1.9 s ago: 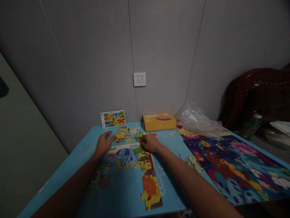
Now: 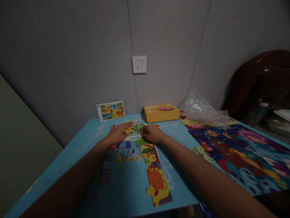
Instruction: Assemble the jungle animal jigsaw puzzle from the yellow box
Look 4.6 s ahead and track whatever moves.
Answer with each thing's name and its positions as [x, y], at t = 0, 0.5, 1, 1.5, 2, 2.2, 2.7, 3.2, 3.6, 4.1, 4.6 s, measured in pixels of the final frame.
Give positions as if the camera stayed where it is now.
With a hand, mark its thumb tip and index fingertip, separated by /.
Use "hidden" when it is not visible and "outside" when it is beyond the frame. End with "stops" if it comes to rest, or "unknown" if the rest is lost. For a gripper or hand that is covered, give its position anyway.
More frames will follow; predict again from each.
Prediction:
yellow puzzle piece with small grass tuft: [130, 129] [129, 131] [131, 129] [137, 132] [136, 129] [136, 130] [137, 131] [138, 131] [137, 131] [137, 131] [143, 122]
left hand: [128, 133]/[133, 124] [130, 137]/[130, 125] [130, 133]/[133, 131] [134, 134]/[139, 129] [133, 132]/[135, 126] [132, 132]/[135, 127] [132, 131]/[134, 132] [132, 130]/[133, 132] [132, 130]/[133, 132] [132, 130]/[133, 131] [124, 124]/[126, 123]
right hand: [143, 134]/[143, 135] [143, 136]/[143, 135] [143, 136]/[143, 135] [137, 129]/[141, 133] [138, 129]/[142, 131] [138, 132]/[143, 134] [139, 133]/[144, 137] [138, 133]/[144, 139] [138, 134]/[145, 139] [138, 134]/[145, 140] [145, 123]/[148, 128]

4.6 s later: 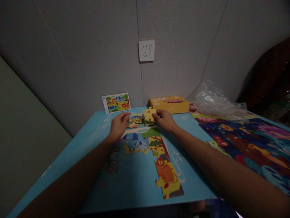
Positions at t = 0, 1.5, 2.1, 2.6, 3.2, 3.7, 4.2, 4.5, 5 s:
yellow puzzle piece with small grass tuft: [150, 114] [145, 123] [145, 127] [144, 123] [141, 129] [145, 160] [145, 158] [146, 161] [143, 144]
left hand: [130, 116]/[131, 115] [142, 131]/[142, 117] [144, 127]/[143, 121] [140, 121]/[135, 126] [140, 125]/[142, 121] [147, 152]/[148, 151] [148, 150]/[146, 151] [149, 153]/[147, 153] [144, 136]/[143, 137]
right hand: [152, 115]/[155, 120] [149, 118]/[151, 127] [145, 120]/[153, 126] [147, 119]/[150, 123] [147, 116]/[149, 128] [144, 124]/[150, 133] [146, 134]/[153, 138] [146, 136]/[149, 141] [143, 131]/[151, 138]

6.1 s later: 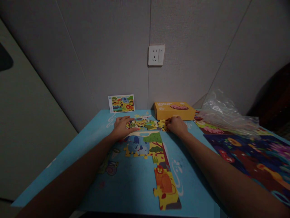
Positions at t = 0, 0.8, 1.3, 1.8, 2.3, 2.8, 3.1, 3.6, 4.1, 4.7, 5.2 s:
yellow puzzle piece with gray-purple patch: hidden [142, 122] [144, 121] [147, 123] [157, 121] hidden hidden hidden hidden hidden hidden
yellow, green and blue puzzle piece with red mark: hidden hidden hidden hidden [141, 124] [144, 124] [157, 120] hidden hidden hidden hidden
yellow puzzle piece with light green patch: hidden hidden hidden hidden hidden hidden [141, 124] [144, 121] [147, 120] [155, 124] hidden
left hand: [137, 128]/[134, 120] [139, 130]/[137, 124] [140, 127]/[139, 124] [147, 130]/[144, 117] [142, 126]/[140, 117] [145, 127]/[139, 122] [140, 122]/[137, 120] [144, 126]/[136, 125] [143, 126]/[141, 128] [134, 127]/[131, 124] [137, 129]/[131, 125]
right hand: [167, 122]/[169, 122] [150, 130]/[151, 125] [147, 128]/[150, 116] [149, 122]/[150, 119] [164, 117]/[163, 118] [153, 121]/[154, 125] [159, 119]/[161, 123] [147, 124]/[150, 127] [151, 121]/[153, 126] [160, 122]/[160, 120] [153, 123]/[154, 124]

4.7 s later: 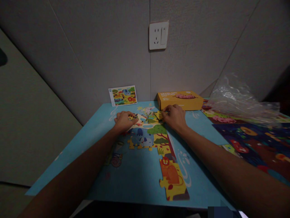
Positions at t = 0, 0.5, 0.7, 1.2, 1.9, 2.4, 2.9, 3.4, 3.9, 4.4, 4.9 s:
orange, cream and green puzzle piece: hidden [137, 119] [143, 117] [150, 117] [150, 126] [152, 130] [152, 130] [152, 123] [142, 124] hidden hidden
yellow puzzle piece with dark blue and orange pattern: hidden hidden hidden hidden [132, 116] [134, 117] [133, 113] [130, 104] [157, 111] hidden hidden
yellow puzzle piece with red and dark spots: hidden hidden hidden hidden hidden hidden hidden hidden hidden [143, 115] [150, 114]
left hand: [137, 120]/[134, 117] [140, 122]/[134, 117] [141, 118]/[136, 116] [143, 120]/[145, 118] [135, 117]/[138, 113] [136, 121]/[135, 115] [132, 115]/[132, 109] [132, 111]/[130, 109] [143, 118]/[143, 114] [139, 112]/[138, 108] [140, 115]/[138, 113]
right hand: [164, 112]/[164, 111] [156, 114]/[157, 116] [150, 119]/[152, 119] [155, 111]/[159, 118] [149, 129]/[150, 121] [149, 139]/[148, 127] [150, 138]/[148, 126] [149, 127]/[149, 119] [159, 111]/[162, 116] [153, 114]/[154, 115] [157, 111]/[159, 115]

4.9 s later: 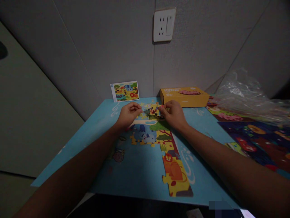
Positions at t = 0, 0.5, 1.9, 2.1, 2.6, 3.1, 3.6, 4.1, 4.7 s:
yellow puzzle piece with red and dark spots: [153, 110] [157, 112] [160, 112] stops
red and yellow lion puzzle piece: hidden [134, 112] [153, 149] [153, 148] [152, 150] [152, 155] stops
left hand: [142, 111]/[140, 109] [136, 117]/[136, 110] [153, 143]/[151, 140] [153, 140]/[151, 140] [153, 142]/[151, 142] [153, 146]/[151, 146] stops
right hand: [160, 107]/[162, 111] [163, 108]/[166, 105] [154, 145]/[165, 141] [154, 145]/[166, 142] [153, 143]/[165, 146] [155, 151]/[166, 145] stops

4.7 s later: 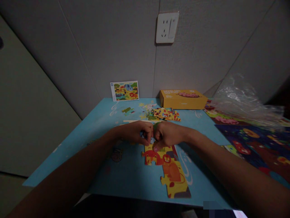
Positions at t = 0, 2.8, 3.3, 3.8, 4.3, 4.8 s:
green treetop and blue sky puzzle piece: [128, 110] [128, 110] [128, 110] [127, 107] [152, 117] [153, 119]
left hand: [152, 147]/[149, 145] [147, 143]/[144, 141] [129, 110]/[122, 107] [129, 109]/[124, 107] [152, 123]/[150, 111] [150, 125]/[147, 117]

